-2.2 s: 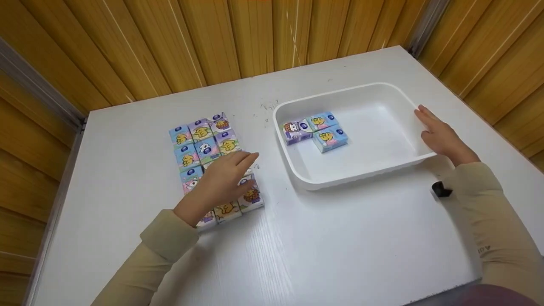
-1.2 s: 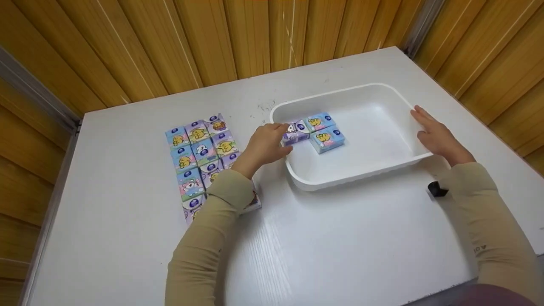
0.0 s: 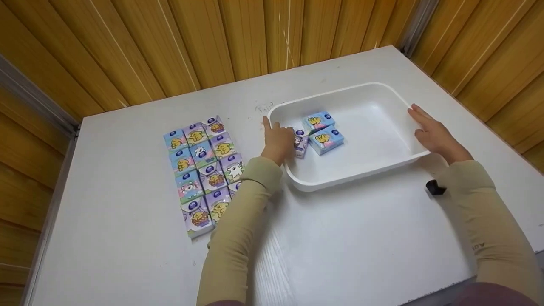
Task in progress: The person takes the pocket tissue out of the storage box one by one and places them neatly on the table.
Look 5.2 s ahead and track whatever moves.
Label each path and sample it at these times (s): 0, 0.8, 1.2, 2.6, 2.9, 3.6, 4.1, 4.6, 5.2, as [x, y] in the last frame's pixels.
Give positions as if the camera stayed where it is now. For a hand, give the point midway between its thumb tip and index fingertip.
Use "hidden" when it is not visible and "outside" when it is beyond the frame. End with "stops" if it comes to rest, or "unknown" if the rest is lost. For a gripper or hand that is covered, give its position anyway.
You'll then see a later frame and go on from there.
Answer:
purple pocket tissue pack with white cartoon character: [298, 141] [300, 144] [302, 145] [295, 135] [287, 139] [270, 155] [268, 173] [268, 184] [266, 185]
left hand: [294, 143] [297, 145] [299, 149] [296, 141] [289, 145] [273, 159] [269, 178] [270, 190] [266, 192]

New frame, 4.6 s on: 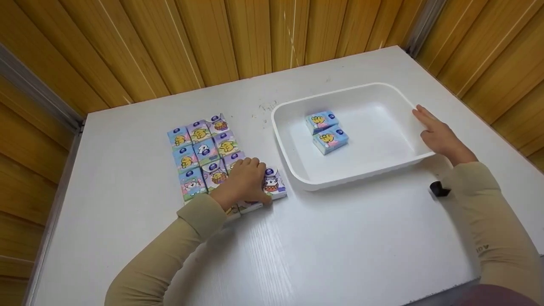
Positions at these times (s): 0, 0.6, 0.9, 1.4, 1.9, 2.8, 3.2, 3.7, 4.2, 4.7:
left hand: [273, 188] [269, 190] [270, 192] [272, 193] [285, 177] [310, 154] [316, 155] [329, 156] [330, 160] [330, 162]

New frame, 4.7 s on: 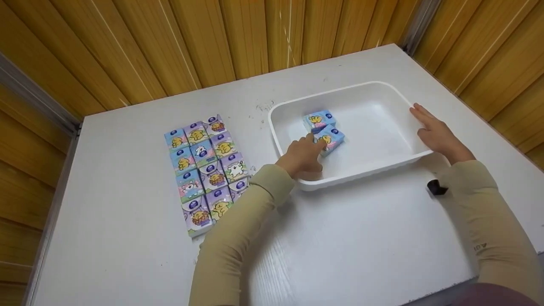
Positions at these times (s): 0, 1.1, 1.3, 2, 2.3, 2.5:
left hand: [328, 162] [332, 143] [332, 145] [333, 149] [331, 150] unknown

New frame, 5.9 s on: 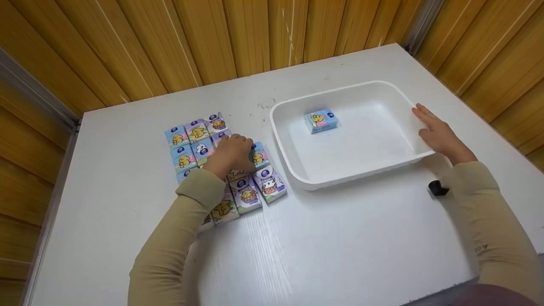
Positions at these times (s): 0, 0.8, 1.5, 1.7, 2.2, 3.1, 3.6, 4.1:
purple pocket tissue pack with white cartoon character: [270, 184] [271, 189] [257, 178] stops
left hand: [260, 159] [283, 190] [300, 164] [306, 164] [306, 164] unknown
right hand: [423, 118] [421, 119] [421, 120] [421, 120] [421, 120] [418, 122] [400, 109] unknown

